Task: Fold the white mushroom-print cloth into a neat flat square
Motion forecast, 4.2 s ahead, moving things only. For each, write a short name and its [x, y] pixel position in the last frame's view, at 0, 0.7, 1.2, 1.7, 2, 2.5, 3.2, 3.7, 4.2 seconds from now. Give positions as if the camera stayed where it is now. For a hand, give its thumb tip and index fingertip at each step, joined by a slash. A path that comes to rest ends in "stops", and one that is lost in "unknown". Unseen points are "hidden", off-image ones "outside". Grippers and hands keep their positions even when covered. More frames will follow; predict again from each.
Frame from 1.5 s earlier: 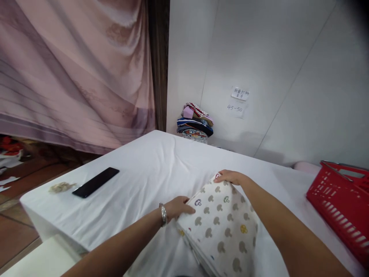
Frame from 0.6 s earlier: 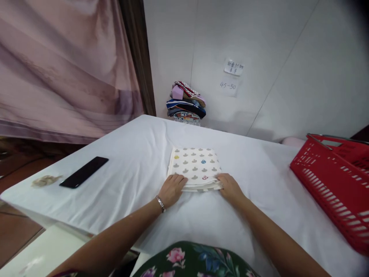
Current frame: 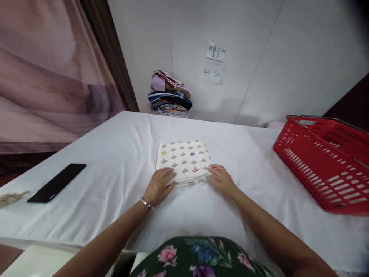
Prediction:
left hand: [174, 182]/[177, 175] [175, 180]/[177, 175] [173, 184]/[177, 176] [171, 187]/[175, 178] [159, 168]/[160, 164] [162, 154]/[160, 153] [161, 149]/[161, 151] [158, 149]/[161, 151] [162, 145]/[160, 150]
right hand: [211, 177]/[208, 170] [210, 174]/[203, 168] [214, 175]/[206, 166] [213, 178]/[208, 169] [199, 175]/[197, 160] [194, 181]/[193, 166] [196, 168]/[194, 161] [184, 152]/[186, 145] [185, 152]/[187, 145]

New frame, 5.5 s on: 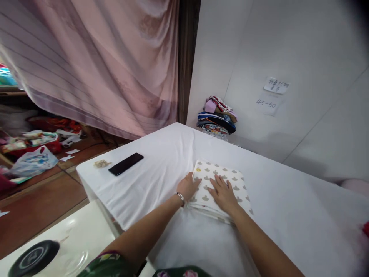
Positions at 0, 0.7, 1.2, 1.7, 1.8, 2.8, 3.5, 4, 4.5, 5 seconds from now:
white mushroom-print cloth: [221, 189] [220, 188] [217, 189] [217, 188] [218, 188] [232, 204] stops
left hand: [198, 180]/[194, 174] [205, 183]/[202, 173] [211, 178]/[205, 166] [209, 177]/[203, 166] [210, 176]/[203, 166] [220, 210]/[217, 193] [220, 211]/[217, 193] stops
right hand: [210, 188]/[210, 180] [210, 192]/[210, 182] [224, 174]/[229, 167] [235, 184]/[241, 177] [238, 191]/[245, 181] [240, 223]/[239, 207] [211, 177]/[211, 170] [205, 170]/[208, 169] unknown

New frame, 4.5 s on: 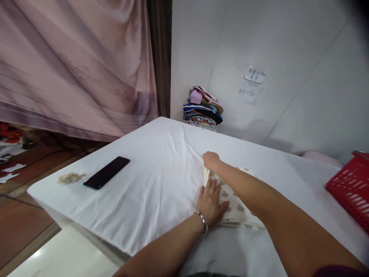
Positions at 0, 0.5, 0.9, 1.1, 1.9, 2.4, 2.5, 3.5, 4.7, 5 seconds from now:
white mushroom-print cloth: [234, 195] [234, 194] [234, 194] [234, 194] [233, 191] [236, 192] [238, 192] [241, 192] [233, 205] [232, 191]
left hand: [228, 203]/[221, 185] [228, 204]/[221, 183] [228, 202]/[221, 184] [227, 202]/[221, 183] [225, 200]/[220, 185] [227, 204]/[223, 188] [231, 217]/[231, 197] [219, 221]/[227, 200] [218, 174]/[210, 161] [219, 164]/[211, 154]

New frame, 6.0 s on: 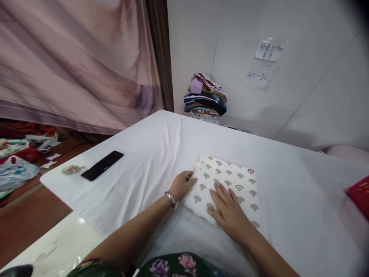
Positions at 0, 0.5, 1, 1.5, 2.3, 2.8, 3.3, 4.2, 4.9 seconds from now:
left hand: [195, 179]/[196, 174] [197, 182]/[196, 178] [195, 179]/[196, 178] [195, 178]/[196, 180] [193, 186]/[191, 178] [192, 185]/[191, 182] [191, 184]/[191, 182] [209, 193]/[208, 178] [209, 191]/[207, 178]
right hand: [210, 210]/[209, 190] [203, 218]/[199, 197] [203, 217]/[194, 202] [203, 217]/[193, 202] [199, 222]/[190, 206] [198, 227]/[193, 204] [196, 228]/[193, 203] [229, 174]/[234, 164] [219, 190]/[222, 176]

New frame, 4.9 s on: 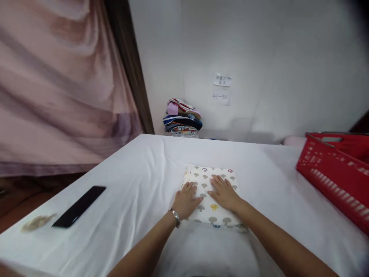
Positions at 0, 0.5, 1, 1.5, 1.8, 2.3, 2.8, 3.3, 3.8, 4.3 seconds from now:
white mushroom-print cloth: [212, 195] [211, 193] [215, 194] [221, 197] [222, 196] [220, 195] [219, 196] [220, 196] [219, 195] [221, 199]
left hand: [201, 198]/[198, 186] [198, 182]/[196, 174] unknown
right hand: [209, 193]/[210, 181] [235, 186]/[239, 177] [235, 182]/[242, 172] [241, 187]/[243, 178] [242, 199]/[244, 188] [243, 202]/[244, 191] [243, 202]/[243, 192] [242, 203]/[243, 193] [237, 211]/[235, 197] [211, 230]/[204, 218]

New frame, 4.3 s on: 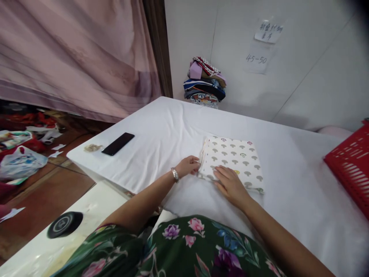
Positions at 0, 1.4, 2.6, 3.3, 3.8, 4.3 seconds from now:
left hand: [200, 164]/[200, 160] [202, 169]/[199, 166] [207, 173]/[211, 168] [205, 165]/[207, 165] [208, 151]/[204, 149] [209, 149]/[205, 151]
right hand: [217, 182]/[213, 173] [210, 179]/[203, 171] [260, 186]/[259, 175] [259, 191]/[258, 178] [260, 176]/[261, 171] [252, 163]/[257, 158]

